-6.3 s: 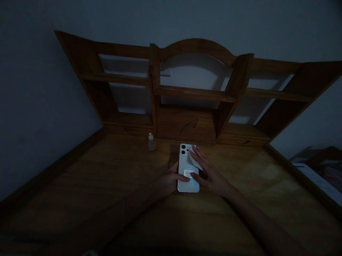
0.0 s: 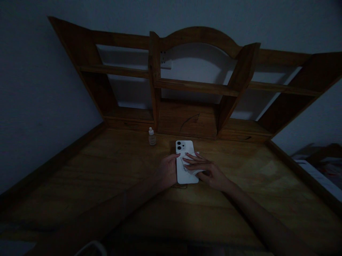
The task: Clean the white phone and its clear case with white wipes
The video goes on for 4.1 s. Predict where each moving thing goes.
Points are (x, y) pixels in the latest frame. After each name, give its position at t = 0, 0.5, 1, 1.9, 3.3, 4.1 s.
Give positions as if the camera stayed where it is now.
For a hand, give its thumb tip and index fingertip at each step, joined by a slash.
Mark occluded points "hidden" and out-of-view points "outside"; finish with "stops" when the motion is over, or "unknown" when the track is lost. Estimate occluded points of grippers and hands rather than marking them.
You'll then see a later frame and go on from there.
white wipe: (192, 165) (199, 153) (205, 152) hidden (200, 148) (202, 147)
right hand: (194, 173)/(184, 169) (203, 156)/(200, 155) (208, 152)/(205, 151) unknown

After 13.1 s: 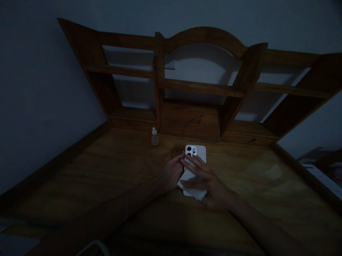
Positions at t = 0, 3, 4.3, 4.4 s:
white wipe: (193, 181) (196, 170) (225, 153) (223, 154)
left hand: (185, 155)/(193, 158) (186, 157)/(194, 158) (192, 164)/(199, 162) (191, 163)/(199, 162)
right hand: (193, 192)/(182, 186) (197, 180)/(187, 173) (224, 149)/(220, 153) (222, 149)/(219, 152)

